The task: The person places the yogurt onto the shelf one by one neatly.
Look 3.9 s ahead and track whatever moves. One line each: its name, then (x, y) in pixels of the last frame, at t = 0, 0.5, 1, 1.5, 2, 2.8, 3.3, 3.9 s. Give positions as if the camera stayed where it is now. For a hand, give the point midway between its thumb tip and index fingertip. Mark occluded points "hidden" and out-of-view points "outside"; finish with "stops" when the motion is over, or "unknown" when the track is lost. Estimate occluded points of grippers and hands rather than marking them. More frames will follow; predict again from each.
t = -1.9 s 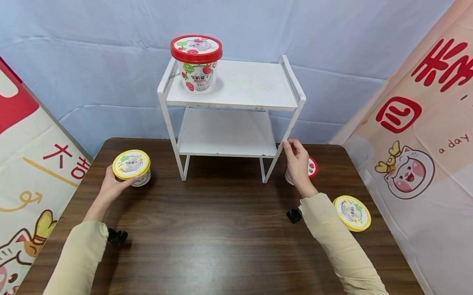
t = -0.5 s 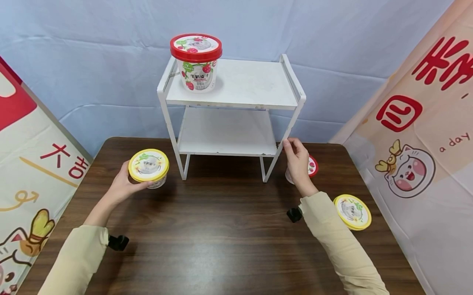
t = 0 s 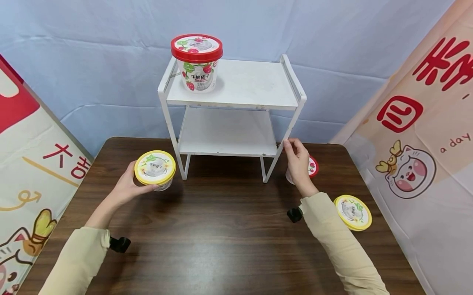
yellow-lidded yogurt cup: (156, 170) (162, 173) (172, 173) (181, 172) (187, 171) (193, 165) (196, 160) (198, 149)
left hand: (156, 173) (161, 175) (171, 175) (180, 174) (186, 173) (193, 167) (195, 160) (200, 149)

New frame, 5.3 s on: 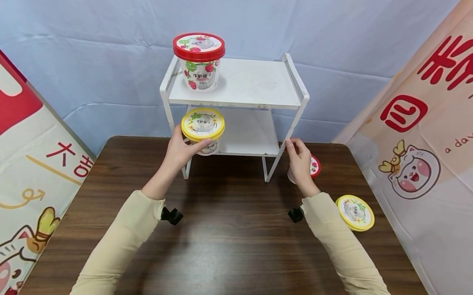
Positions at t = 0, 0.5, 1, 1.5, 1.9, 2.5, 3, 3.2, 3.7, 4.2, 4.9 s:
yellow-lidded yogurt cup: (203, 131) (204, 127) (205, 123) stops
left hand: (206, 131) (206, 126) (207, 120) (207, 119) (207, 118) (208, 119) (210, 122) (210, 126) (206, 138) (208, 151) (201, 162)

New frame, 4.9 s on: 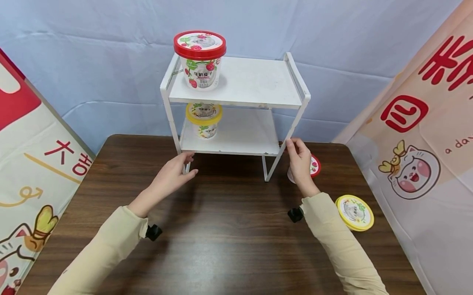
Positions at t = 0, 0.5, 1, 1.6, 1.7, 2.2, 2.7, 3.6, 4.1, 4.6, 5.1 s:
left hand: (201, 162) (190, 162) (181, 152) (177, 139) (178, 137) (179, 133) (180, 134) stops
right hand: (291, 141) (291, 141) (291, 142) (291, 141) (291, 142) (291, 142) (291, 142) (291, 141) (295, 144) (309, 147) (317, 152)

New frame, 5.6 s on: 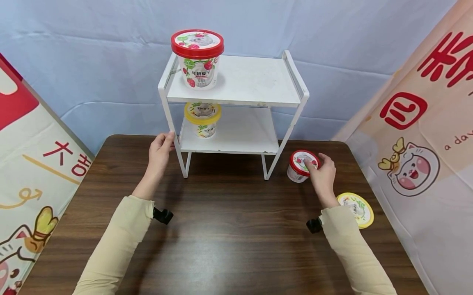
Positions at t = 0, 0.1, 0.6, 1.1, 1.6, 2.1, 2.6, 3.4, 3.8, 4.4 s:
right hand: (318, 157) (318, 159) (316, 165) (315, 167) (313, 167) (312, 165) (312, 164) (314, 163) (315, 163) (316, 167)

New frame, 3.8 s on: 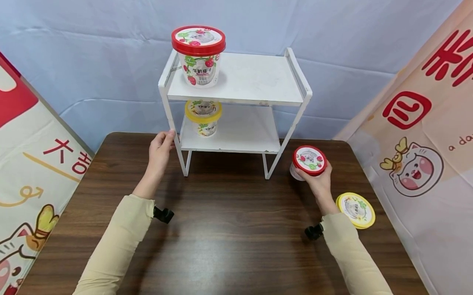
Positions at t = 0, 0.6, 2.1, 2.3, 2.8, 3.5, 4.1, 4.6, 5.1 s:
red-lidded strawberry yogurt cup: (308, 163) (309, 166) (302, 173) (301, 173) (295, 172) (290, 169) (288, 163) (287, 159) (289, 154)
right hand: (316, 163) (317, 166) (312, 174) (310, 174) (304, 174) (301, 171) (299, 165) (299, 162) (300, 155)

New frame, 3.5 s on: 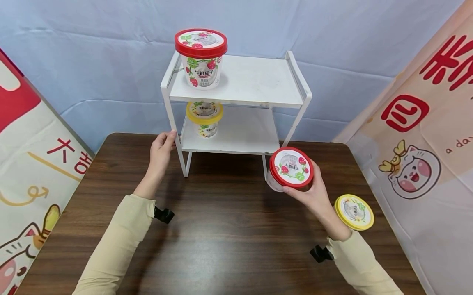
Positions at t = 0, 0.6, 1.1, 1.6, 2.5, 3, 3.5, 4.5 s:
red-lidded strawberry yogurt cup: (290, 170) (288, 164) (287, 160) (289, 155) (294, 142) (298, 132) (302, 118) (305, 91)
right hand: (300, 172) (298, 166) (298, 163) (300, 156) (307, 143) (310, 133) (313, 119) (319, 88)

